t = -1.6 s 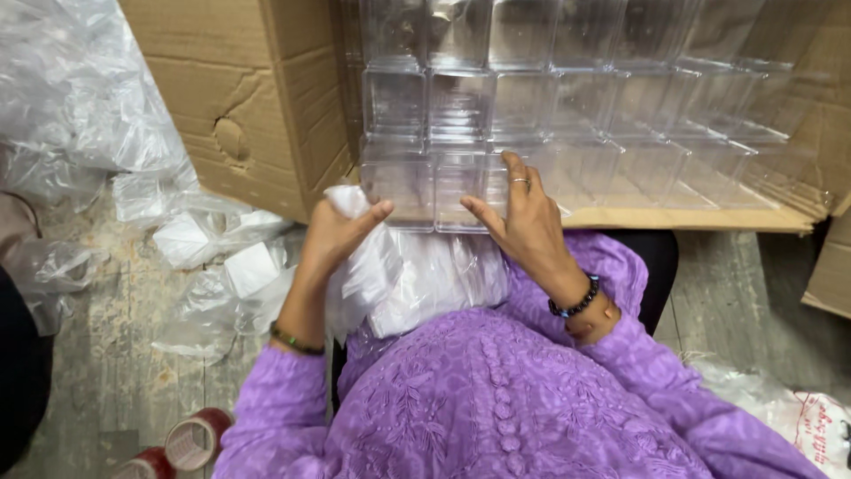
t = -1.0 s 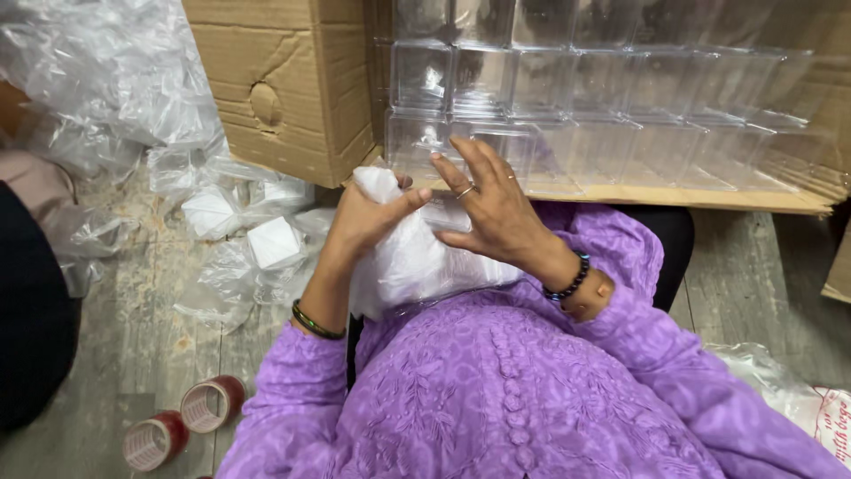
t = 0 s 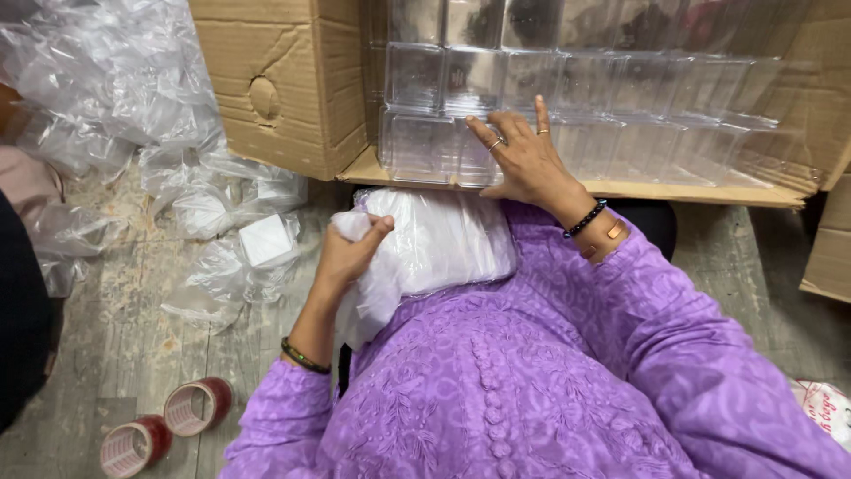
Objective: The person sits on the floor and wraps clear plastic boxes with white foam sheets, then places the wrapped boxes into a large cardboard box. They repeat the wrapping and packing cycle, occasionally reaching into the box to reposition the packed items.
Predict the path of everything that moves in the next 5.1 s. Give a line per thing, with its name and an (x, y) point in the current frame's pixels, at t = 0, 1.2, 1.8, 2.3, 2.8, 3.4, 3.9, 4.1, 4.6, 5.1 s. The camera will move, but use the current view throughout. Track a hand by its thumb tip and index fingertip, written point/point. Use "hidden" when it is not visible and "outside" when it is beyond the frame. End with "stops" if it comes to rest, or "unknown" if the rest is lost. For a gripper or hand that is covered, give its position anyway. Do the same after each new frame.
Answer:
crumpled translucent white plastic bag: (367, 273) (414, 283) (351, 240) (417, 231) (359, 243) (373, 238) (374, 240) (362, 242) (410, 220) (423, 245)
clear plastic box: (525, 144) (494, 205) (544, 151) (537, 136) (537, 136) (537, 136) (537, 136) (537, 136) hidden hidden
clear plastic box: hidden hidden hidden hidden (533, 24) (533, 24) (536, 21) (539, 24) (476, 168) (483, 204)
left hand: (389, 220)/(385, 230) (442, 196)/(450, 188) (363, 172)/(368, 170) (461, 234)/(434, 145) (348, 207)/(346, 150) (376, 197)/(372, 147) (372, 202)/(366, 151) (354, 199)/(357, 149) (423, 193)/(428, 138) (469, 232)/(451, 142)
right hand: (486, 197)/(471, 114) (489, 242)/(497, 172) (535, 147)/(546, 113) (493, 173)/(486, 156) (518, 92)/(524, 54) (531, 89)/(532, 59) (523, 44)/outside (528, 38)/outside (519, 143)/(515, 104) (485, 241)/(501, 165)

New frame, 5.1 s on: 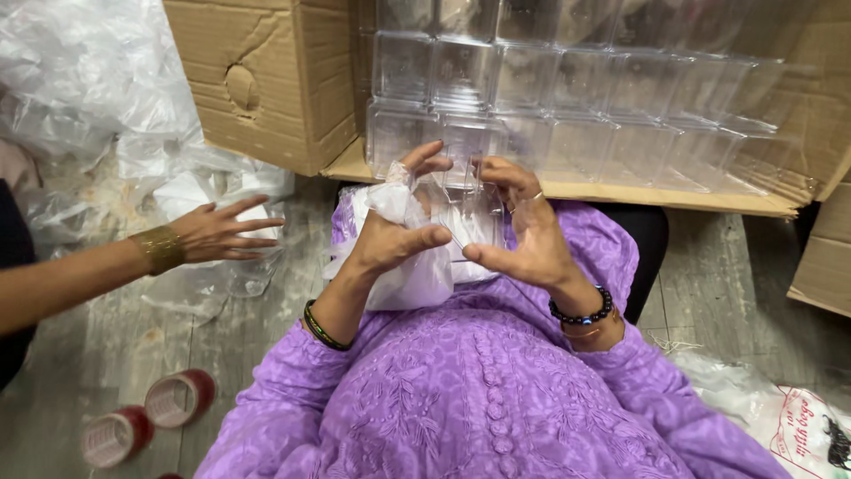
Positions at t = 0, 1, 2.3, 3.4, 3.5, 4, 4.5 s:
crumpled translucent white plastic bag: (406, 253) (406, 304) (350, 244) (372, 192) (379, 183) (356, 232) (418, 248)
clear plastic box: (468, 213) (466, 239) (534, 154) hidden hidden hidden (535, 157)
clear plastic box: hidden hidden hidden outside outside (621, 27) (485, 190)
left hand: (453, 242)/(438, 146) (445, 228)/(458, 187) (365, 169)/(363, 151) (398, 170)/(363, 94) (401, 162)/(372, 81) (327, 156)/(356, 119) (433, 207)/(448, 135)
right hand: (469, 251)/(488, 173) (476, 289)/(475, 217) (537, 181)/(541, 131) (424, 165)/(420, 151) (441, 168)/(433, 147) (587, 34)/(597, 6) (468, 231)/(495, 191)

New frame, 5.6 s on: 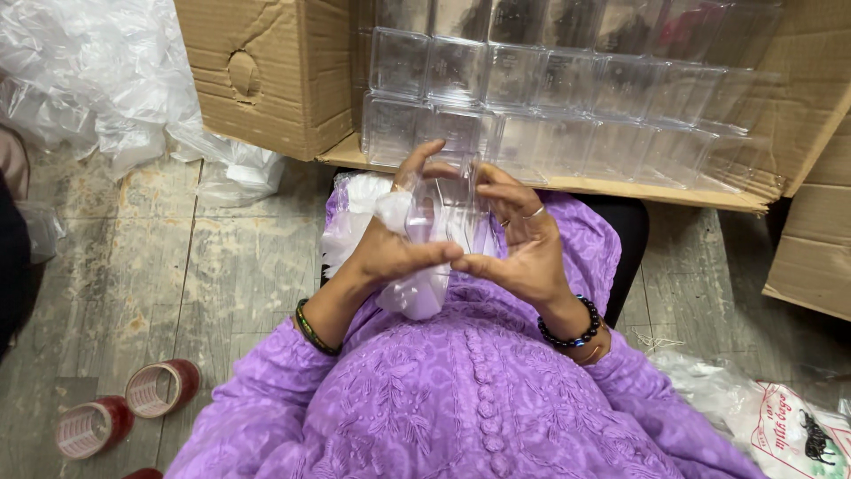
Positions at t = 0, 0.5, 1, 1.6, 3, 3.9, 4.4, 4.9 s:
crumpled translucent white plastic bag: (408, 259) (411, 271) (422, 264) (428, 272) (410, 258) (344, 232) (335, 235) (314, 237)
clear plastic box: (452, 213) (460, 220) (457, 219) (447, 206) (575, 191) (584, 145) stops
clear plastic box: outside outside outside outside outside outside outside (676, 170)
left hand: (460, 255)/(438, 144) (438, 224)/(450, 157) (455, 208)/(439, 146) (454, 201)/(442, 165) (443, 238)/(439, 171) (352, 175)/(353, 177) (343, 191)/(346, 192) (331, 189)/(333, 190)
right hand: (459, 267)/(478, 189) (476, 264)/(481, 182) (475, 250)/(475, 176) (477, 250)/(478, 203) (541, 215)/(575, 166) (625, 15)/outside outside (692, 190)/(717, 189)

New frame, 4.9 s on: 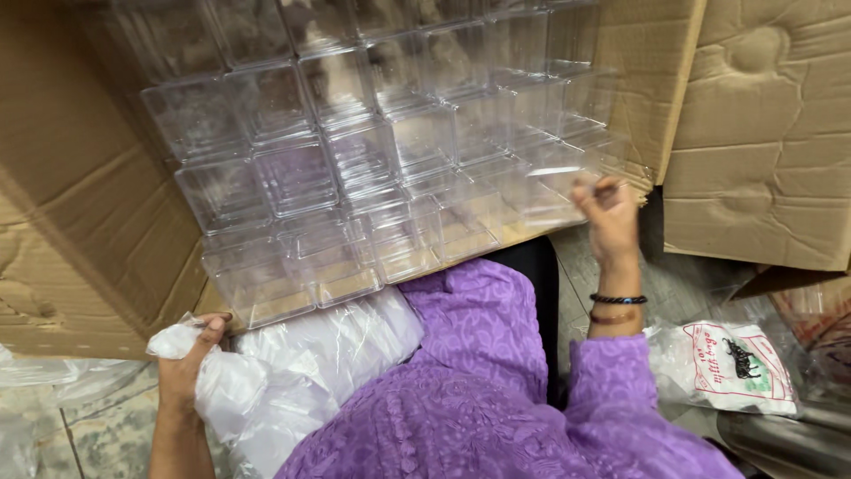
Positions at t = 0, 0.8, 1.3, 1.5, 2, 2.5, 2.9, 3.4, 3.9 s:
crumpled translucent white plastic bag: (223, 386) (236, 375) (227, 382) (191, 407) (274, 384) (287, 411) (286, 427) (302, 407) (306, 412)
clear plastic box: (556, 193) (501, 198) stops
clear plastic box: hidden outside outside (469, 182) (438, 277) (321, 348) (325, 362) (329, 357) (327, 335)
left hand: (219, 324)/(223, 321) (228, 324)/(233, 316) (225, 330)/(230, 324) (203, 339)/(209, 330) (293, 367)/(242, 235) (363, 396)/(289, 276) (367, 416)/(293, 290) (346, 380)/(300, 268) (373, 389)/(282, 280)
right hand: (576, 189)/(597, 180) outside outside (478, 218)/(482, 119) (408, 329)/(422, 212) (365, 389)/(370, 295) (375, 405)/(377, 315) (364, 411)/(338, 296) (384, 369)/(358, 300)

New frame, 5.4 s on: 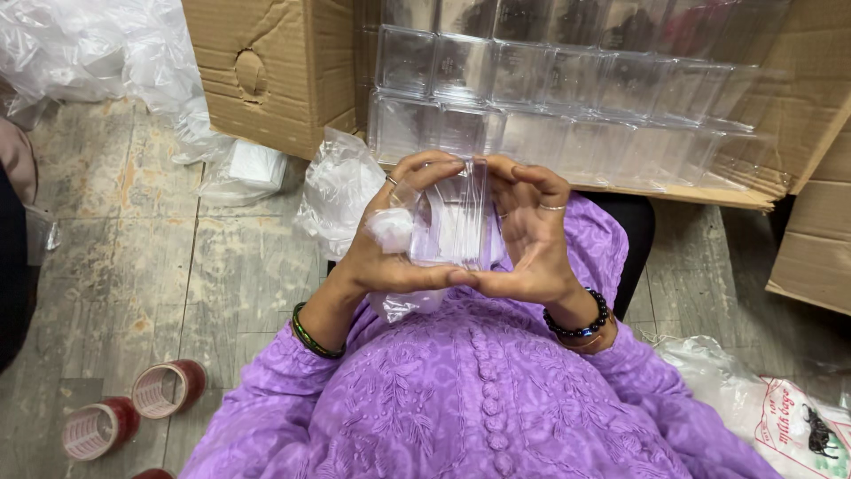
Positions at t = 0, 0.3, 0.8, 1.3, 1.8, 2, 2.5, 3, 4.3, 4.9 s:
crumpled translucent white plastic bag: (396, 259) (398, 259) (415, 259) (405, 258) (406, 266) (406, 248) (404, 245) (414, 260) (327, 232) (284, 215)
clear plastic box: (455, 216) (453, 219) (458, 206) (456, 213) (447, 220) (451, 212) (426, 202) (475, 221) (693, 165) (689, 163)
left hand: (462, 278)/(456, 170) (462, 285)/(459, 172) (455, 215)/(450, 143) (450, 242)/(438, 137) (458, 261)/(449, 161) (444, 201)/(428, 133) (434, 196)/(415, 137) (446, 235)/(452, 173) (338, 161)/(328, 158) (294, 156)/(290, 158)
right hand: (464, 279)/(519, 172) (465, 281)/(514, 181) (460, 239)/(469, 175) (471, 261)/(474, 179) (464, 265)/(477, 181) (467, 236)/(470, 156) (457, 252)/(458, 187) (471, 280)/(493, 229) (672, 185)/(718, 163) (726, 30)/(802, 2)

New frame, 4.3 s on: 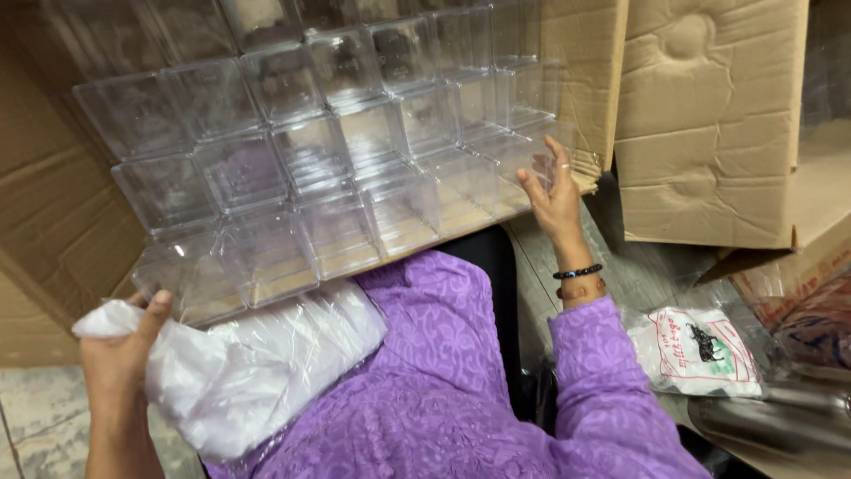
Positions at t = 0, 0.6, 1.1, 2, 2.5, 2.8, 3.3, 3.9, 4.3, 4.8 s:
crumpled translucent white plastic bag: (193, 379) (129, 387) (158, 402) (176, 366) (164, 389) (234, 348) (267, 372) (265, 363) (262, 370) (256, 383)
clear plastic box: hidden outside outside (575, 151) (569, 159) (548, 182) stops
left hand: (166, 300)/(157, 295) (107, 319)/(108, 317) (110, 327)/(108, 325) (151, 304)/(155, 289) (75, 310)/(106, 294) (165, 290)/(174, 265) (237, 320)/(242, 320) (243, 327)/(224, 323) (237, 320)/(233, 333) (243, 336)/(229, 331)
right hand: (519, 176)/(549, 141) (504, 18)/outside outside (551, 163)/(595, 134) (536, 180)/(578, 148) (261, 371)/(263, 262) (290, 309)/(293, 271) (281, 283)/(281, 284) (285, 288)/(278, 281) (273, 307)/(268, 300)

